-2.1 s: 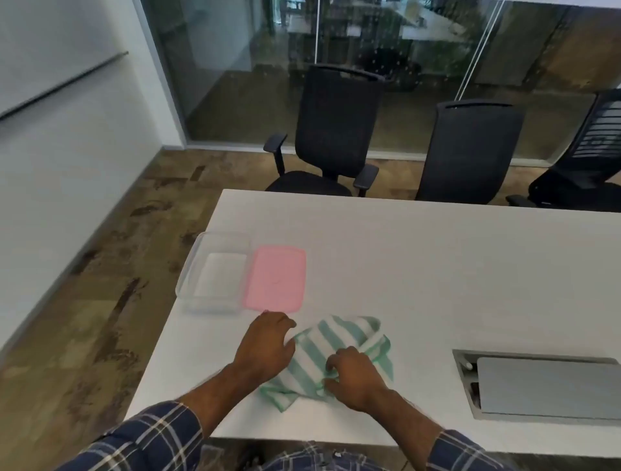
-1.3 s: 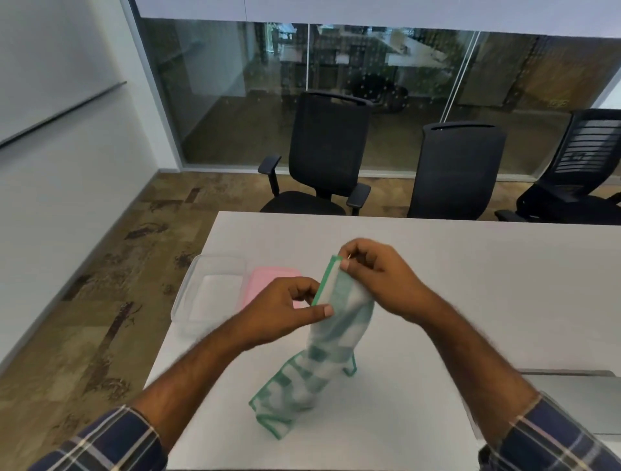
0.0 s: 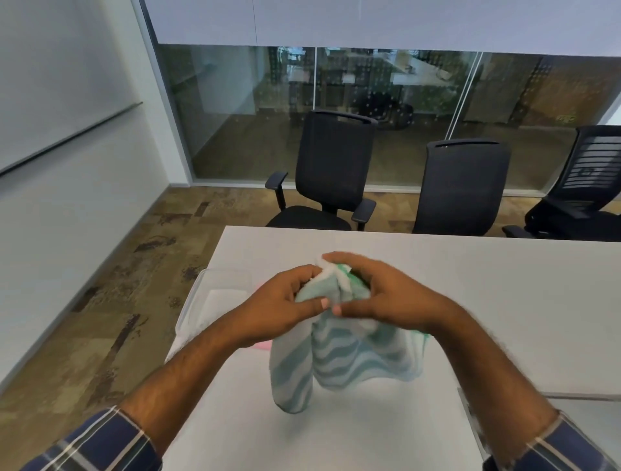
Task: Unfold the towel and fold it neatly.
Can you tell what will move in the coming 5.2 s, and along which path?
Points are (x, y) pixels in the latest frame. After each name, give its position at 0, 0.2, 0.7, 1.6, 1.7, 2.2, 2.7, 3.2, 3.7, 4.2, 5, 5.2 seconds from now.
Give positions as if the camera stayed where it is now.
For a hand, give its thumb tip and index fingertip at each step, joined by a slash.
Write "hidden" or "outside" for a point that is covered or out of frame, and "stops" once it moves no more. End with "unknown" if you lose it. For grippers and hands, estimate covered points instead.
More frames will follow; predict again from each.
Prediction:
green and white striped towel: (340, 342) (332, 348) (367, 316) (328, 340) (333, 346) (308, 354) (314, 349) (302, 312) (293, 315) (296, 307) (293, 301) (302, 304)
left hand: (333, 298)/(337, 284) (331, 315)/(332, 298) (283, 313)/(285, 315) (308, 276)/(300, 260) (316, 280)/(310, 259) (310, 275)/(302, 260) (312, 269)/(300, 253) (280, 254)/(273, 242) (272, 238)/(264, 229) (262, 234)/(254, 228) (228, 245)/(216, 242) (242, 244)/(231, 242)
right hand: (331, 303)/(321, 266) (331, 297)/(329, 289) (373, 266)/(375, 264) (338, 263)/(332, 253) (325, 270)/(321, 253) (318, 280)/(314, 270) (297, 315)/(302, 260) (356, 285)/(361, 282) (324, 339)/(320, 335) (333, 336)/(324, 333) (379, 274)/(381, 270) (394, 264)/(393, 264)

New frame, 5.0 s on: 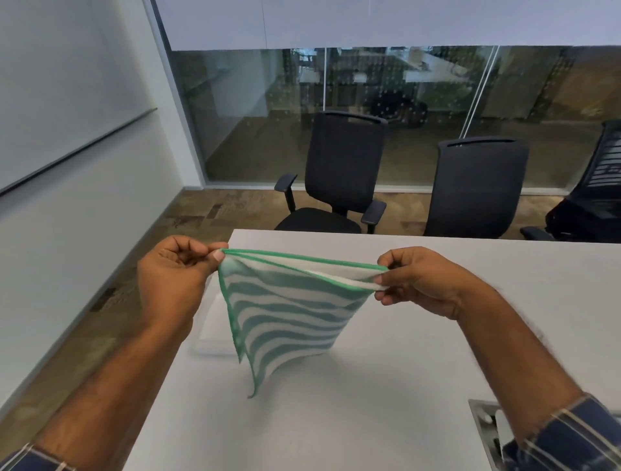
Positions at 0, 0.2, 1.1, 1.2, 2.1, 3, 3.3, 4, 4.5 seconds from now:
green and white striped towel: (288, 311) (298, 313) (350, 289) (355, 321) (354, 381) (354, 383) (351, 391) (350, 412) (344, 405)
left hand: (222, 255)/(209, 253) (236, 253)/(224, 252) (285, 279)/(270, 273) (281, 333)/(265, 319) (298, 354)/(291, 347) (314, 380)/(297, 376) (309, 397)/(301, 399) (311, 416)/(298, 420) (313, 396)/(301, 364)
right hand: (377, 282)/(378, 278) (392, 271)/(391, 271) (429, 272)/(426, 273) (424, 319)/(412, 318) (397, 352)/(396, 357) (393, 390)/(401, 387) (403, 394)/(403, 399) (389, 406)/(404, 423) (371, 402)/(383, 383)

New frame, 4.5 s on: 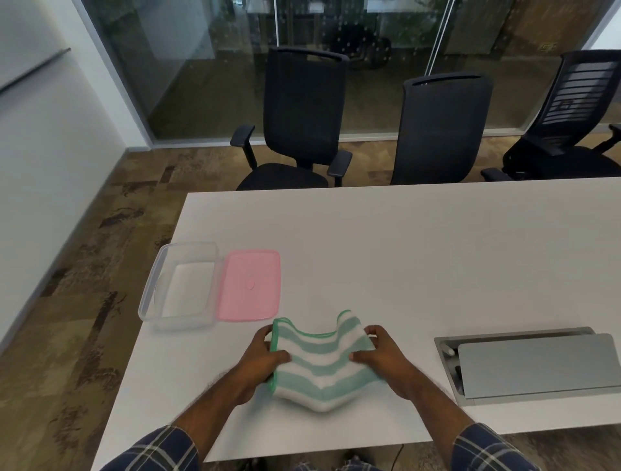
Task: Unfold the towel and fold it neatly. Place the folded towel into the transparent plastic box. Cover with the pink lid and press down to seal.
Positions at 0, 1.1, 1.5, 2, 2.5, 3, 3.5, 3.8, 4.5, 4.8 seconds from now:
green and white striped towel: (321, 364) (253, 292) (218, 275) (172, 258) (178, 265) (180, 270) (159, 272) (159, 272) hidden hidden
pink plastic lid: (249, 286) (249, 286) (249, 286) (249, 286) (249, 286) (243, 279) (241, 275) (215, 234) (169, 266) (167, 272)
left hand: (290, 357)/(277, 328) (243, 295)/(244, 268) (206, 277)/(192, 247) (174, 285)/(177, 260) (194, 294)/(194, 270) (204, 301)/(199, 275) (212, 276)/(208, 261) (222, 238)/(226, 242) (159, 266)/(163, 261) (155, 273)/(155, 272)
right hand: (348, 357)/(360, 337) (285, 304)/(287, 280) (244, 292)/(253, 268) (178, 288)/(188, 263) (197, 278)/(202, 271) (263, 298)/(276, 293) (274, 278)/(276, 284) (228, 261)/(232, 258) (183, 283)/(208, 262) (177, 291)/(207, 269)

